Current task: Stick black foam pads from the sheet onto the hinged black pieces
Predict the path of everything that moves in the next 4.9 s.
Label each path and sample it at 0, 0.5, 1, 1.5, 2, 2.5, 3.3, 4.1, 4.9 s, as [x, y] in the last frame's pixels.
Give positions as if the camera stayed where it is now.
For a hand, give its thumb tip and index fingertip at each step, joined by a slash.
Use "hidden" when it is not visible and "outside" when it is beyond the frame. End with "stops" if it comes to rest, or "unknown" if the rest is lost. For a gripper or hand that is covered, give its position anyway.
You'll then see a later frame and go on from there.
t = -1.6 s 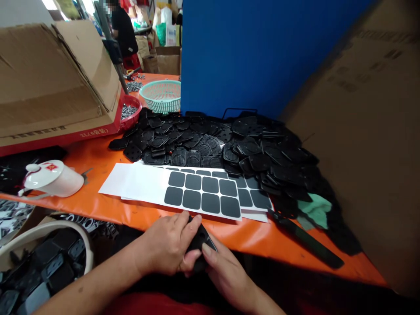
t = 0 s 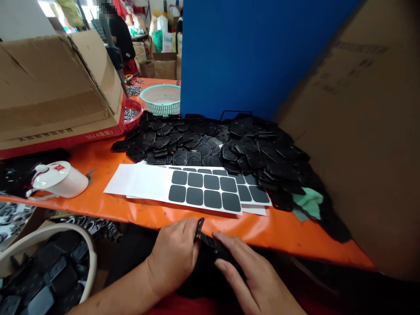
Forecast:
hinged black plastic piece: [199, 232] [201, 239] [210, 251] [190, 223] [206, 233] [245, 203] [233, 202] [233, 202] [250, 205]
white sheet of black foam pads: [174, 186] [174, 186] [174, 186] [174, 186] [174, 186] [174, 186] [174, 190] [182, 189] [167, 189]
dark green utility knife: [222, 252] [223, 259] [235, 255] [291, 219] [308, 226] stops
black square foam pad: hidden hidden hidden hidden hidden hidden [185, 204] [197, 198] [261, 197]
left hand: [193, 234]/[201, 225] [196, 241]/[199, 228] [204, 252]/[209, 237] [199, 221]/[200, 228] [206, 235]/[201, 219] [160, 195]/[159, 203] [168, 201]/[169, 201] [172, 203]/[168, 201] [206, 239]/[203, 243]
right hand: [222, 262]/[212, 234] [221, 268]/[213, 245] [231, 259]/[224, 243] [282, 219]/[286, 207] [224, 230]/[216, 229] [258, 195]/[247, 191] [189, 212]/[179, 203] [198, 202]/[187, 206] [254, 212]/[274, 192]

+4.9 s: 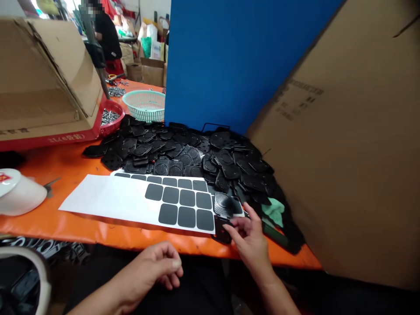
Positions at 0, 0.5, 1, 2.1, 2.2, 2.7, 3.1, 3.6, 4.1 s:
hinged black plastic piece: [225, 217] [195, 235] [172, 249] [170, 248] [170, 248] [171, 248] [170, 246] [172, 245] [169, 240]
black square foam pad: [234, 208] [217, 217] [187, 284] [181, 278] [181, 278] [181, 277] [180, 274] [176, 271] [174, 263]
left hand: [181, 258]/[178, 263] [202, 246]/[206, 242] [162, 238]/[187, 251] [162, 237]/[188, 256] [162, 237]/[188, 256] [161, 236]/[187, 259] [163, 235]/[185, 257] [174, 268]/[182, 258] [173, 267]/[183, 251]
right hand: [228, 224]/[245, 204] [224, 256]/[235, 238] [195, 265]/[199, 271] [186, 259]/[192, 266] [186, 259]/[191, 266] [186, 257]/[191, 264] [186, 256]/[191, 265] [186, 258]/[188, 265] [186, 251]/[183, 256]

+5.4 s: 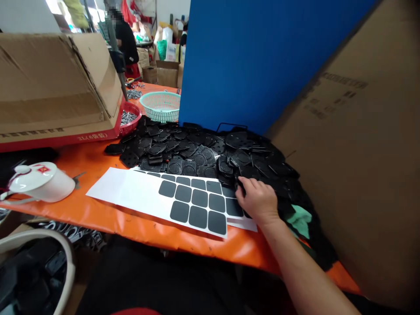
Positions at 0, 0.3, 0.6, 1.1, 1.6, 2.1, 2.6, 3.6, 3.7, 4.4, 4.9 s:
hinged black plastic piece: [240, 186] [237, 185] [199, 227] [176, 231] [200, 246] [243, 225] stops
white sheet of black foam pads: [159, 198] [159, 198] [159, 198] [159, 198] [159, 198] [159, 198] [153, 199] [162, 230] [160, 229] [153, 187] [137, 200]
black square foam pad: hidden hidden hidden hidden hidden hidden [176, 211] [188, 219] [189, 218] [269, 203] [254, 216]
right hand: [241, 186]/[240, 178] [251, 179]/[249, 175] [213, 214]/[210, 204] [198, 235]/[192, 235] [212, 232]/[211, 235] [248, 203]/[248, 203] [196, 227]/[181, 218] [184, 226]/[172, 231] [186, 225]/[173, 228] [276, 217]/[286, 215] [247, 229]/[268, 222]

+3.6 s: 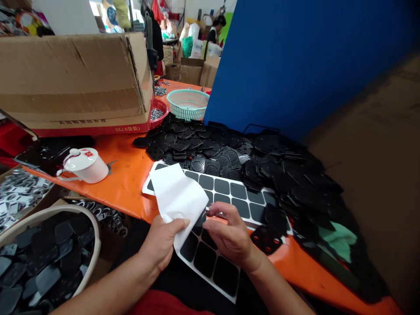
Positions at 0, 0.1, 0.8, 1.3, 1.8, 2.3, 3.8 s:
hinged black plastic piece: [271, 229] [271, 229] [271, 229] [273, 230] [246, 236] [220, 245] [220, 240]
white sheet of black foam pads: [192, 223] [191, 222] [182, 182] [171, 191] stops
black square foam pad: [215, 218] [216, 217] [309, 215] [286, 226] [263, 224] [242, 248] [225, 270]
left hand: [192, 220]/[191, 203] [190, 216]/[188, 199] [168, 179]/[172, 175] [205, 216]/[211, 237] [232, 257]/[229, 228] [219, 236]/[225, 248] [214, 228]/[228, 259]
right hand: [212, 223]/[201, 226] [214, 223]/[203, 223] [320, 231]/[332, 231] [278, 238]/[304, 235] [261, 252]/[285, 247] [263, 249]/[265, 248] [232, 251]/[237, 257]

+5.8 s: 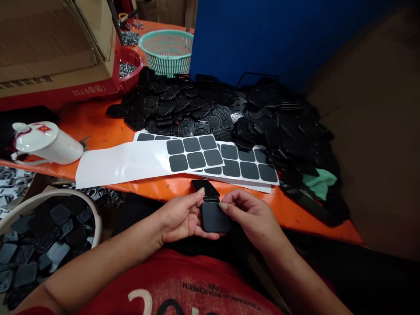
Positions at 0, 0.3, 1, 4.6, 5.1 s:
hinged black plastic piece: hidden hidden hidden [310, 107] [272, 104]
white sheet of black foam pads: [152, 160] [152, 160] [152, 160] [183, 161] [170, 155]
black square foam pad: [215, 218] [215, 216] [208, 213] hidden hidden
left hand: [202, 190]/[220, 205] [199, 186]/[220, 206] [218, 210]/[218, 208] [236, 153]/[225, 132] [251, 134]/[256, 96]
right hand: [219, 202]/[224, 205] [219, 201]/[224, 204] [217, 199]/[219, 202] [326, 94]/[299, 104] [284, 96]/[259, 106]

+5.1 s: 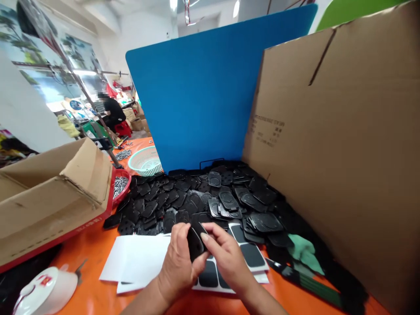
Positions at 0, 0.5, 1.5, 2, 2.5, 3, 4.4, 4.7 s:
hinged black plastic piece: [196, 241] [166, 257] [196, 265] [215, 244] [226, 246] [238, 248] [238, 248] hidden
white sheet of black foam pads: [164, 261] [164, 261] [164, 261] [167, 257] [167, 262] [165, 253] [178, 259] [160, 256]
black square foam pad: hidden hidden hidden hidden hidden hidden [190, 265] [221, 247]
left hand: [202, 250]/[192, 225] [155, 228]/[165, 223] [193, 256]/[200, 260] [198, 285]/[194, 265] [168, 282]/[180, 275] [168, 286]/[172, 286] [171, 274]/[168, 270] [166, 268]/[161, 281]
right hand: [201, 233]/[197, 231] [185, 271]/[179, 255] [197, 235]/[206, 242] [217, 243]/[219, 239] [216, 264]/[217, 244] [198, 268]/[181, 255] [190, 270]/[182, 279] [222, 249]/[217, 243]

